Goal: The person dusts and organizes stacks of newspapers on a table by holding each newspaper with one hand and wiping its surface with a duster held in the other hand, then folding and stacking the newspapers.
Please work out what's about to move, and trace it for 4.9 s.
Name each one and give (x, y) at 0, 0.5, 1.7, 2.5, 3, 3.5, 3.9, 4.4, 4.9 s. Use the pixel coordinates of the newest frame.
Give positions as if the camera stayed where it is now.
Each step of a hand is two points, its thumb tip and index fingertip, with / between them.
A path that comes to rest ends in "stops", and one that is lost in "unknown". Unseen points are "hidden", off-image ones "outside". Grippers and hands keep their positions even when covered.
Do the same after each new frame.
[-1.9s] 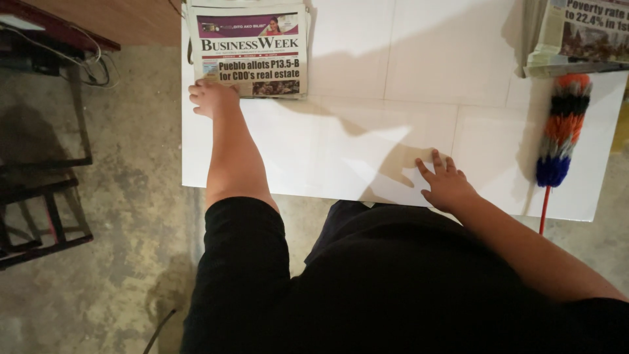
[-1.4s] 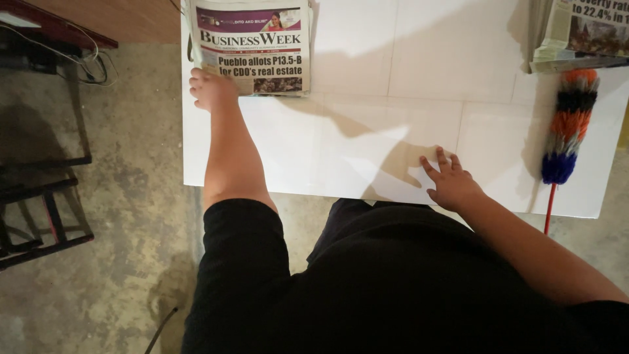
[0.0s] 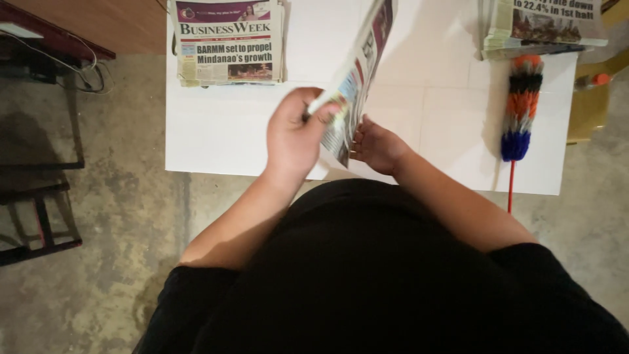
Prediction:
BusinessWeek newspaper with Pueblo headline: (358, 84) (394, 70) (391, 86) (376, 72) stops
multicolored duster with red handle: (520, 116) (520, 116) (520, 116) (520, 116) (520, 116) (508, 118) (361, 135) (424, 24) (392, 109)
left hand: (338, 108)/(327, 101) (320, 95)/(305, 93) (336, 47)/(321, 30) (383, 139)/(379, 103) (388, 131)/(382, 91) (338, 187)/(341, 156) (326, 178)/(334, 158) stops
right hand: (365, 120)/(346, 126) (425, 103)/(427, 93) (463, 84)/(456, 90) (387, 134)/(394, 106) (447, 156)/(477, 137) (487, 190)/(484, 191) (435, 147)/(423, 139) (453, 84)/(455, 76) (453, 156)/(447, 146)

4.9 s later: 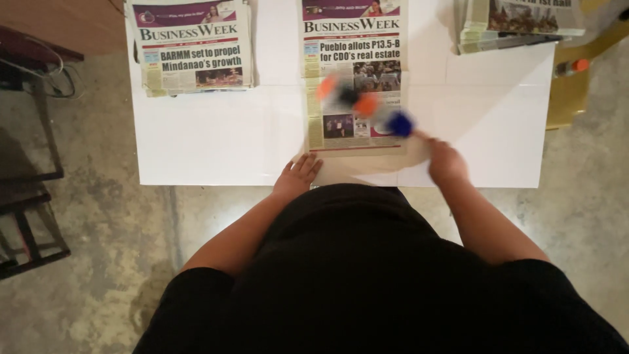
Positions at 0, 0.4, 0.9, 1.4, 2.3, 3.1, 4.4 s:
BusinessWeek newspaper with Pueblo headline: (355, 75) (355, 75) (355, 75) (361, 77) (368, 79) (362, 86) (352, 87)
multicolored duster with red handle: (375, 108) (415, 88) (483, 123) (526, 118) stops
left hand: (314, 182)/(320, 160) (313, 180)/(320, 158) (316, 179)/(319, 156) (369, 167)/(373, 136) (365, 165)/(371, 142) (361, 153)/(371, 145) (377, 129)/(367, 130)
right hand: (438, 155)/(432, 145) (439, 167)/(435, 160) (483, 199)/(485, 190) (486, 181)/(491, 184) (476, 183)/(490, 184) (408, 152)/(405, 160) (403, 115)/(383, 124)

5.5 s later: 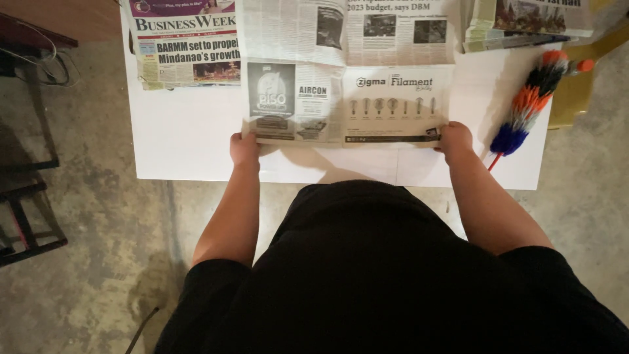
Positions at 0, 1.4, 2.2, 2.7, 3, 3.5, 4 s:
multicolored duster with red handle: (525, 110) (318, 123) outside (319, 136) (374, 83) (454, 22) (392, 127)
left hand: (253, 134)/(250, 133) (333, 171)/(328, 141) (331, 171)/(329, 141) (331, 172)/(325, 151) (332, 172)/(330, 139) (329, 170)/(327, 138) (328, 168)/(328, 136)
right hand: (441, 126)/(438, 126) (389, 113)/(375, 108) (396, 40)/(395, 39) (392, 131)/(377, 125) (444, 108)/(432, 100) (460, 101)/(462, 94) (433, 174)/(429, 169)

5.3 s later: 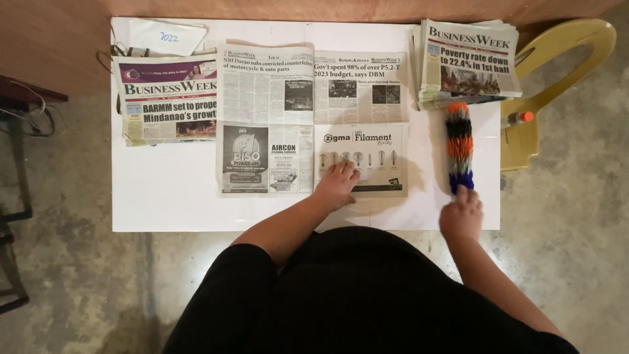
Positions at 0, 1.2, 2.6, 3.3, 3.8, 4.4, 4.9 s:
multicolored duster with red handle: (460, 155) (463, 155) (463, 155) (463, 155) (463, 155) (419, 151) (280, 192)
left hand: (355, 203)/(357, 171) (365, 154)/(355, 149) (227, 158)/(225, 162) (228, 163)/(219, 159) (300, 220)/(303, 193) (305, 225)/(303, 195) (296, 224)/(293, 198)
right hand: (453, 204)/(462, 187) (353, 180)/(356, 176) (376, 199)/(371, 171) (377, 198)/(373, 171) (451, 190)/(476, 182) (415, 214)/(414, 210) (345, 184)/(343, 181)

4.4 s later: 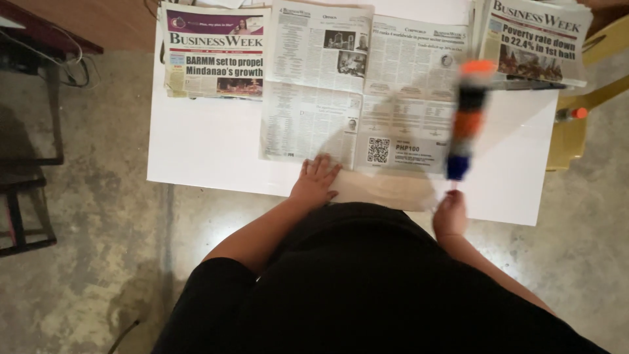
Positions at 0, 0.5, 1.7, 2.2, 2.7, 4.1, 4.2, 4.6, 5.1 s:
multicolored duster with red handle: (466, 131) (316, 157) (334, 148) (443, 48) (399, 127) (525, 139) stops
left hand: (337, 194)/(339, 164) (327, 192)/(327, 165) (326, 190)/(327, 161) (326, 190)/(328, 160) (327, 189)/(329, 160) (391, 182)/(403, 163) (390, 176)/(403, 162) (396, 174)/(412, 159) (407, 167)/(407, 162)
right hand: (449, 197)/(448, 193) (383, 158)/(381, 155) (407, 157)/(398, 154) (447, 122)/(451, 118) (433, 181)/(434, 186) (442, 170)/(448, 174) (443, 170)/(447, 173) (446, 167)/(443, 172) (459, 161)/(453, 163)

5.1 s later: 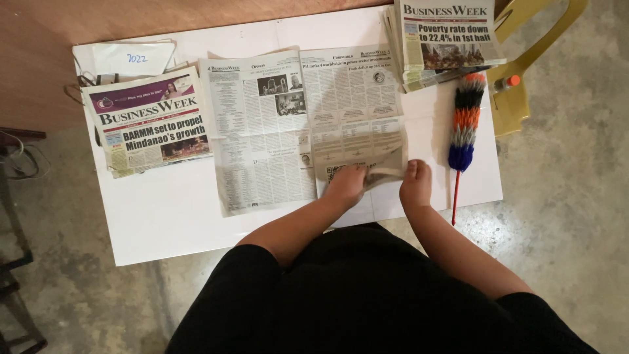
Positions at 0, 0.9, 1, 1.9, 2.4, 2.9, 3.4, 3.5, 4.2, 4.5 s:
multicolored duster with red handle: (465, 129) (465, 129) (465, 129) (465, 129) (420, 131) (282, 175) (284, 64) (293, 58) (373, 68) (312, 145)
left hand: (365, 182)/(364, 177) (285, 165)/(284, 161) (277, 172)/(278, 170) (257, 213)/(247, 198) (299, 226)/(296, 198) (297, 228)/(294, 202) (296, 230)/(294, 203) (297, 230)/(294, 203) (297, 227)/(296, 200) (298, 224)/(296, 198)
right hand: (412, 163)/(408, 166) (377, 183)/(379, 158) (376, 183)/(378, 158) (443, 178)/(455, 177) (424, 192)/(426, 191) (346, 157)/(336, 156) (341, 84)/(338, 79) (340, 83)/(338, 78) (407, 119)/(406, 111) (367, 181)/(364, 177)

